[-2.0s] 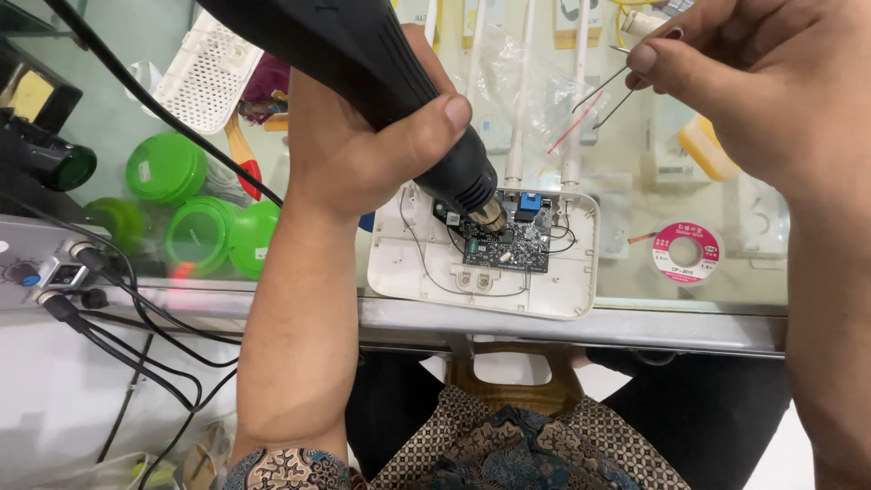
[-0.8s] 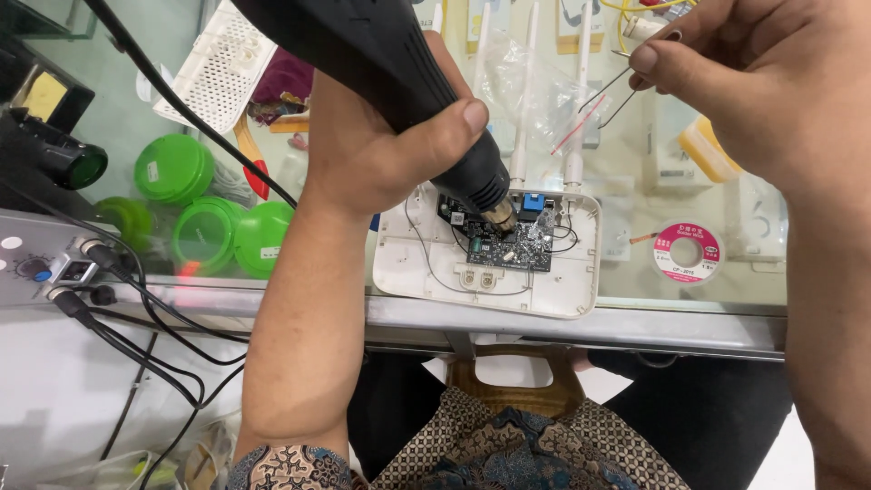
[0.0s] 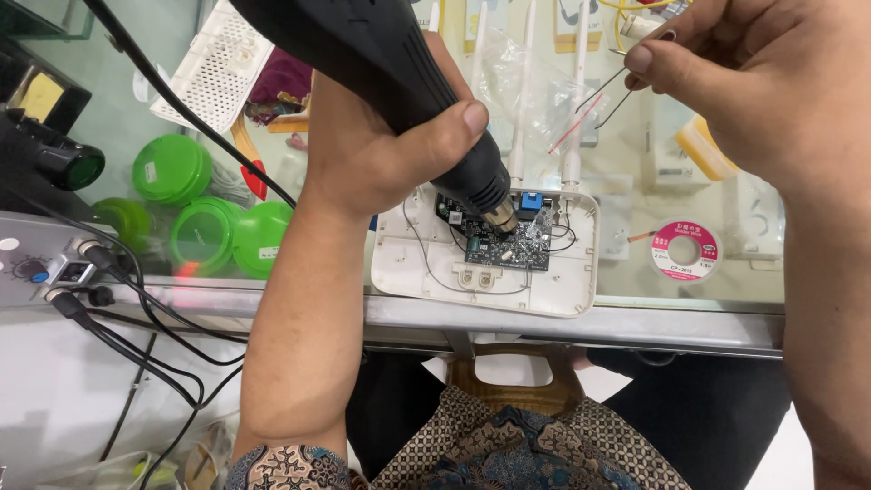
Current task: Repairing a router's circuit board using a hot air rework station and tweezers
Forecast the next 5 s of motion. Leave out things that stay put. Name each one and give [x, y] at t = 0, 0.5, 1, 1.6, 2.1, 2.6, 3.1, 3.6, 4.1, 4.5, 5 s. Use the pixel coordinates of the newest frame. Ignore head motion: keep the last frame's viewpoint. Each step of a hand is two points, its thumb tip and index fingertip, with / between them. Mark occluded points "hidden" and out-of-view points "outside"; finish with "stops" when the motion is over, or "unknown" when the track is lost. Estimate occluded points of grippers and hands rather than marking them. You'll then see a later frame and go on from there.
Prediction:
black hot air gun: [392, 75] [379, 74] [378, 75] [382, 77] [380, 71] [379, 72] [393, 76] [385, 73] [365, 72] [389, 75] [384, 75]
left hand: [480, 110]/[463, 112] [467, 105]/[449, 108] [466, 104]/[448, 108] [470, 109]/[454, 109] [471, 116]/[459, 117] [470, 116]/[458, 117] [482, 125]/[475, 129] [475, 123]/[468, 122] [461, 119]/[453, 119] [481, 121]/[473, 120] [477, 119]/[469, 118]

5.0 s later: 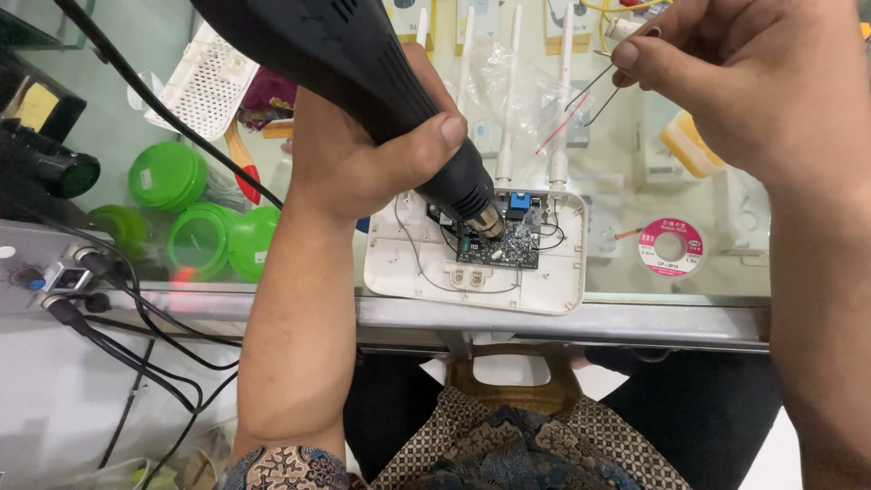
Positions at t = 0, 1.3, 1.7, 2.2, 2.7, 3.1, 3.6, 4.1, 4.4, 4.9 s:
black hot air gun: [367, 82] [355, 66] [356, 68] [351, 73] [369, 79] [364, 79] [360, 76] [359, 75] [363, 78] [321, 41]
curved metal tweezers: [608, 82] [612, 77] [603, 91] [578, 128] [580, 123] [580, 123] [581, 123] [697, 193] [822, 205] [798, 224]
left hand: [459, 123]/[452, 121] [449, 113]/[439, 116] [451, 115]/[441, 117] [449, 120]/[440, 123] [460, 127]/[455, 130] [457, 129]/[452, 130] [452, 123]/[447, 125] [433, 116]/[424, 105] [436, 127]/[427, 116] [404, 109]/[390, 120]
right hand: [619, 47]/[640, 53] [618, 47]/[648, 61] [610, 65]/[647, 68] [585, 119]/[610, 113] [587, 116]/[617, 110] [588, 115]/[618, 107] [592, 115]/[619, 106] [722, 182]/[747, 170] [847, 220]/[859, 215] unknown

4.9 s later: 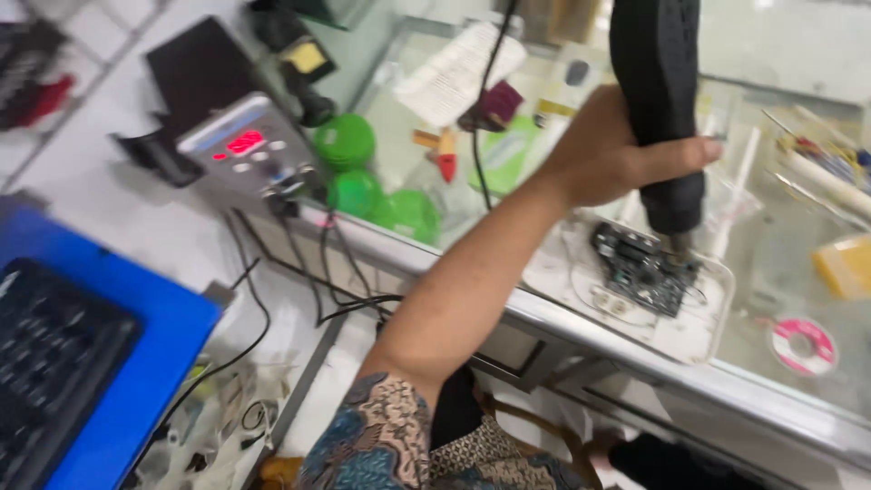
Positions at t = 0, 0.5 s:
black hot air gun: [660, 95] [534, 193]
left hand: [713, 153]/[663, 159] [614, 180]/[582, 103]

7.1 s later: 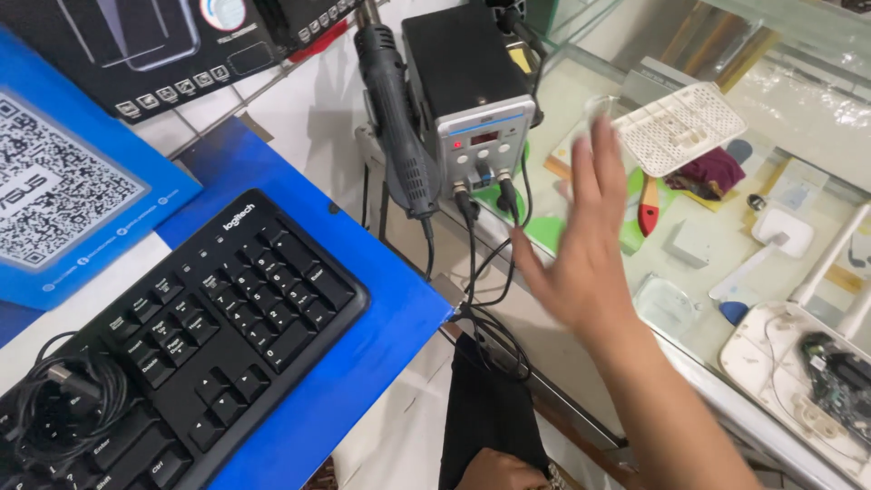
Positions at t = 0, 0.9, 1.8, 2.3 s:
left hand: [545, 487]/outside [752, 309]/[764, 297] [766, 245]/[753, 240] [825, 381]/outside
right hand: [513, 218]/[579, 142] outside outside outside

